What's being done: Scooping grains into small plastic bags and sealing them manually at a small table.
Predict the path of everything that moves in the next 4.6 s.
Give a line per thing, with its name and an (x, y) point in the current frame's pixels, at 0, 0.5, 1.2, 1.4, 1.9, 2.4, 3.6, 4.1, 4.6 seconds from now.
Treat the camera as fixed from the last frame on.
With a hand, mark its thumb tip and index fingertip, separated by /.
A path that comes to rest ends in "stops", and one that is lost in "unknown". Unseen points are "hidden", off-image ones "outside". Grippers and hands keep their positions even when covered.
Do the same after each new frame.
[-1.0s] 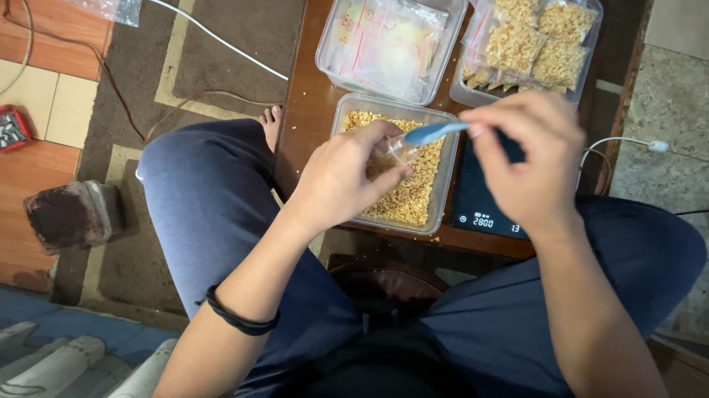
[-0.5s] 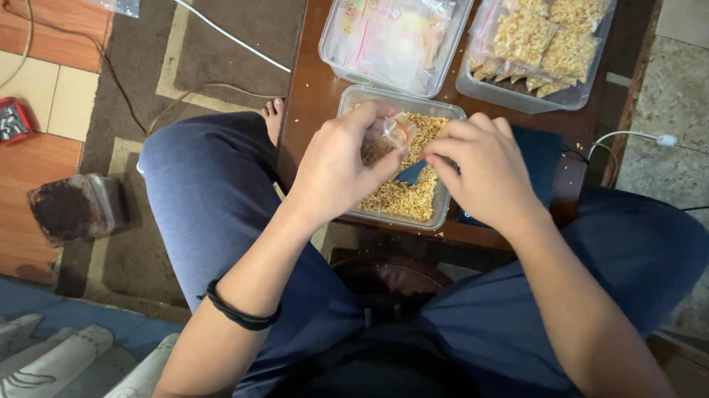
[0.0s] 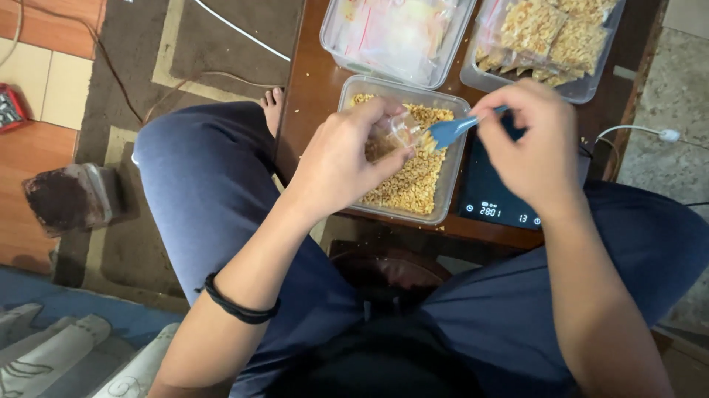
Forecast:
blue plastic spoon: (463, 125) (471, 101) (410, 139) (422, 142) (446, 134) (476, 108) (455, 129) (483, 110) (492, 103)
small clear zip bag: (393, 135) (396, 135) (379, 102) (373, 99) (377, 113) (394, 135) (387, 130) (394, 135) (397, 137)
left hand: (407, 151)/(401, 119) (406, 152)/(401, 118) (397, 113)/(385, 83) (390, 104)/(385, 83) (400, 129)/(389, 88) (407, 152)/(402, 121) (402, 144)/(395, 114) (405, 151)/(404, 119) (410, 154)/(403, 118)
right hand: (482, 109)/(472, 114) (510, 92)/(497, 88) (421, 138)/(417, 132) (435, 132)/(429, 136) (459, 126)/(459, 129) (507, 94)/(493, 99) (470, 119)/(462, 122) (501, 96)/(488, 102) (524, 94)/(513, 91)

